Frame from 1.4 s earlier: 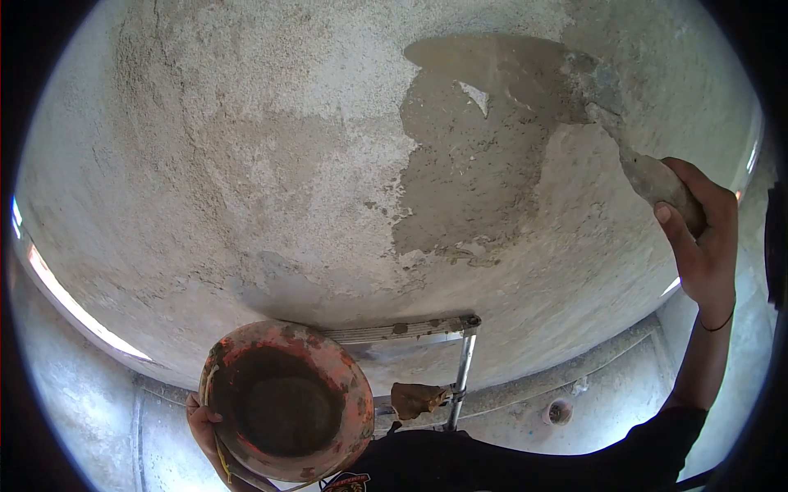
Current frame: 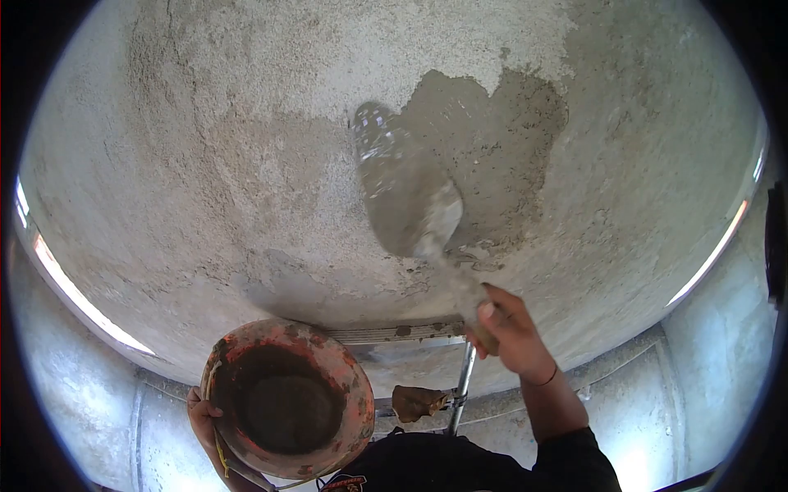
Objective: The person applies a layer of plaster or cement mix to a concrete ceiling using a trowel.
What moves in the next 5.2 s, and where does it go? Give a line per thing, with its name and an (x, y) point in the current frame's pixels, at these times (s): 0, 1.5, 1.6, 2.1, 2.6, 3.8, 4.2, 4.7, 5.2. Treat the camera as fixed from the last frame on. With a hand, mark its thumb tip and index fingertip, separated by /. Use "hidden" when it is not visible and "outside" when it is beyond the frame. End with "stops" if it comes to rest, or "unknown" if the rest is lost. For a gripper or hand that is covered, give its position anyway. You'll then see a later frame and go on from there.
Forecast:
mortar-coated pointed trowel: (421, 215) (336, 390) (323, 398) (321, 422) (315, 412) (349, 362) (370, 357) (414, 291) (527, 141)
orange mortar bucket: (288, 400) (283, 407) (271, 416) (265, 423) (261, 422) (275, 403) (279, 398) (287, 400) (288, 399)
left hand: (214, 410)/(204, 402) (220, 418)/(215, 415) (219, 425)/(210, 423) (228, 431)/(216, 434) (228, 430)/(216, 433) (219, 415)/(211, 411) (215, 416)/(207, 406) stops
right hand: (481, 302)/(460, 309) (400, 418)/(396, 390) (390, 425)/(382, 400) (378, 433)/(371, 419) (374, 428)/(362, 412) (417, 375)/(409, 350) (451, 359)/(445, 330) (512, 323)/(515, 286) (625, 248)/(639, 196)

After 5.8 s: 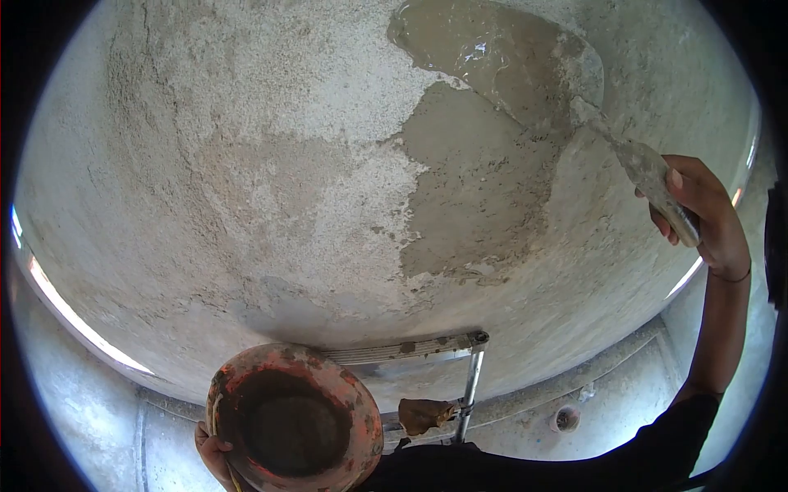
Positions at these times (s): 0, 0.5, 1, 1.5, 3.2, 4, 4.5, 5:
mortar-coated pointed trowel: (548, 92) (556, 147) (583, 112) (590, 54) (635, 71) (606, 60) (570, 112) (566, 84)
right hand: (670, 153)/(650, 188) (655, 215)/(634, 250) (657, 254)/(657, 240) (687, 172)/(666, 187) (691, 189)/(671, 191) (704, 168)/(669, 165) (666, 187)/(653, 229) (660, 219)/(633, 215)

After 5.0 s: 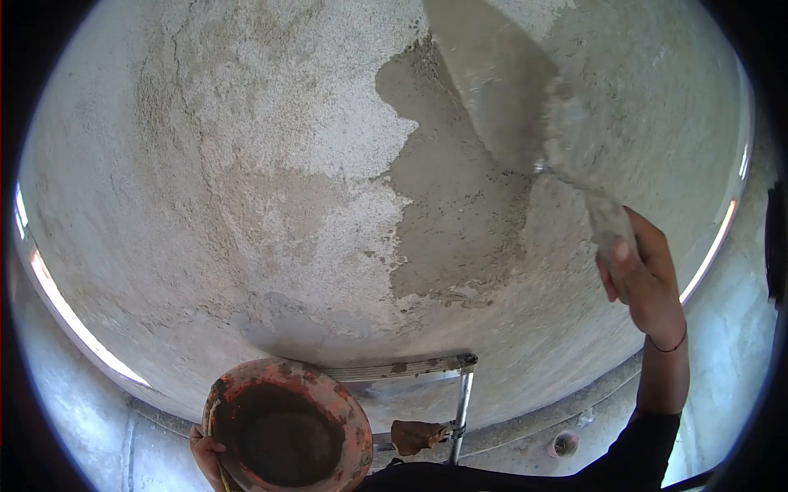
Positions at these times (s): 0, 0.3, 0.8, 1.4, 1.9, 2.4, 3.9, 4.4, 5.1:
mortar-coated pointed trowel: (529, 123) (501, 182) (504, 152) (514, 170) (495, 183) (483, 189) (312, 446) (307, 435) (303, 431)
orange mortar bucket: (288, 430) (287, 429) (289, 429) (288, 432) (288, 433) (290, 435) (260, 451) (258, 444) (259, 438)
left hand: (215, 446)/(204, 439) (215, 445)/(207, 438) (215, 446)/(204, 440) (215, 446)/(205, 439) (217, 447)/(208, 443) (213, 446)/(207, 439) (225, 460)/(216, 461) (231, 459)/(220, 460) (222, 451)/(211, 450)
right hand: (616, 234)/(597, 234) (570, 262)/(575, 267) (584, 249)/(589, 263) (595, 252)/(598, 270) (550, 277)/(549, 286) (540, 281)/(533, 292) (374, 453)/(361, 437) (368, 448)/(356, 439) (372, 442)/(353, 420)

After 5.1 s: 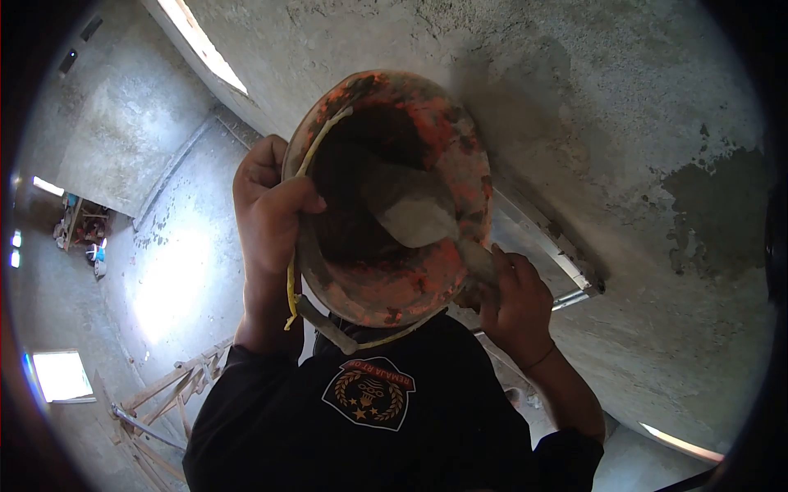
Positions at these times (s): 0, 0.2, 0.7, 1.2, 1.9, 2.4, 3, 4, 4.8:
mortar-coated pointed trowel: (425, 219) (448, 211) (496, 221) (561, 242) (571, 241) (512, 254) (563, 232) hidden hidden
orange mortar bucket: (388, 199) (387, 195) (390, 190) (403, 194) (401, 194) (392, 195) (395, 194) (404, 200) (399, 194)
left hand: (311, 188)/(295, 180) (308, 190)/(294, 178) (302, 192)/(289, 177) (297, 193)/(286, 177) (300, 192)/(290, 176) (303, 187)/(289, 175) (301, 190)/(288, 175) (287, 190)/(284, 170) (292, 171)/(281, 165)
right hand: (487, 289)/(495, 251) (504, 288)/(520, 255) (552, 300)/(576, 267) (618, 317)/(648, 294) (620, 336)/(654, 306) (569, 323)/(594, 294) (605, 319)/(636, 291) unknown

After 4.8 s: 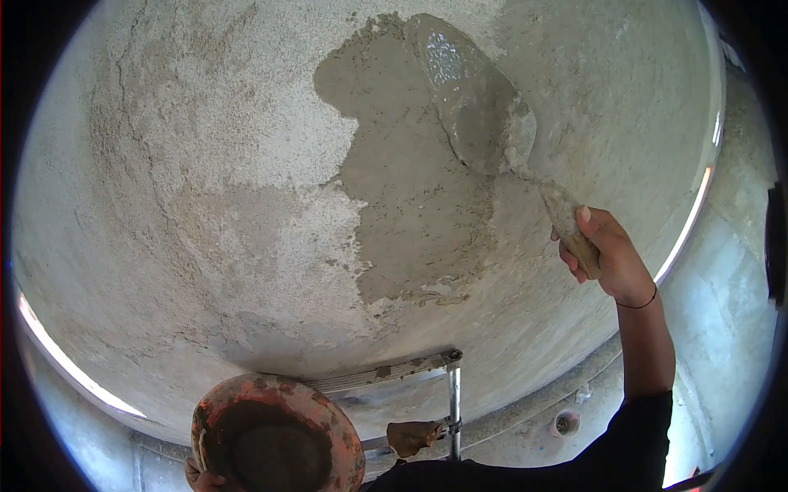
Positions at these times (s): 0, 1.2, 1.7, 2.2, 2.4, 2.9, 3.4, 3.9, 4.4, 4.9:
mortar-coated pointed trowel: (499, 133) (519, 97) (516, 143) (536, 196) (571, 168) (534, 122) (491, 141) (499, 106) (434, 229) (378, 254)
left hand: (213, 471)/(204, 471) (213, 469)/(202, 466) (207, 467)/(197, 466) (211, 470)/(201, 466) (212, 468)/(201, 464) (208, 466)/(196, 464) (207, 467)/(198, 462) (209, 463)/(200, 459) (204, 459)/(195, 455) (205, 466)/(196, 462)
right hand: (582, 201)/(559, 243) (610, 186)/(613, 195) (591, 220)/(576, 251) (600, 265)/(583, 294) (615, 264)/(593, 288) (600, 213)/(590, 239) (578, 226)/(569, 238) (584, 183)/(553, 223) (528, 293)/(504, 318) (465, 323)/(456, 339)

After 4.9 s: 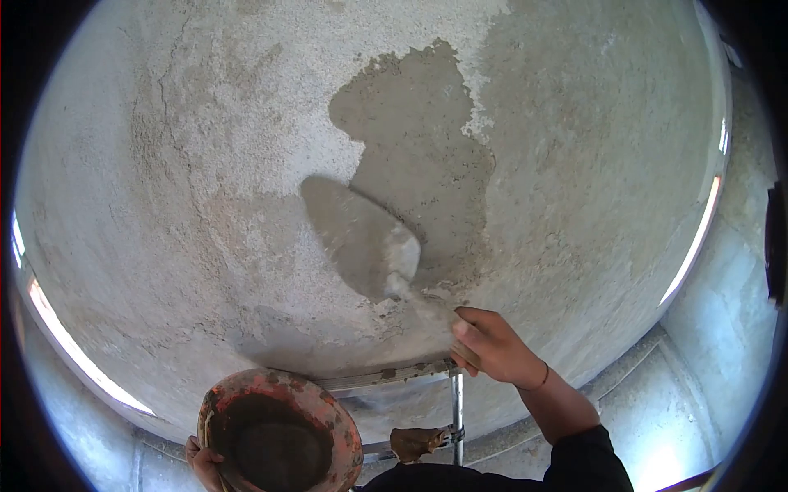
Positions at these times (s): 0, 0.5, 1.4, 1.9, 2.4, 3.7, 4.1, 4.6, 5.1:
mortar-coated pointed trowel: (382, 256) (419, 265) (470, 221) (414, 325) (320, 446) (337, 411) (350, 396) (396, 328) (561, 154)
orange mortar bucket: (280, 437) (281, 437) (281, 436) (278, 442) (263, 442) (265, 437) (277, 435) (285, 429) (286, 425)
right hand: (456, 318)/(450, 335) (474, 328)/(465, 344) (518, 296)/(488, 315) (454, 397)/(446, 390) (378, 447)/(364, 431) (393, 423)/(387, 400) (414, 400)/(412, 375) (479, 349)/(485, 320) (583, 254)/(596, 233)

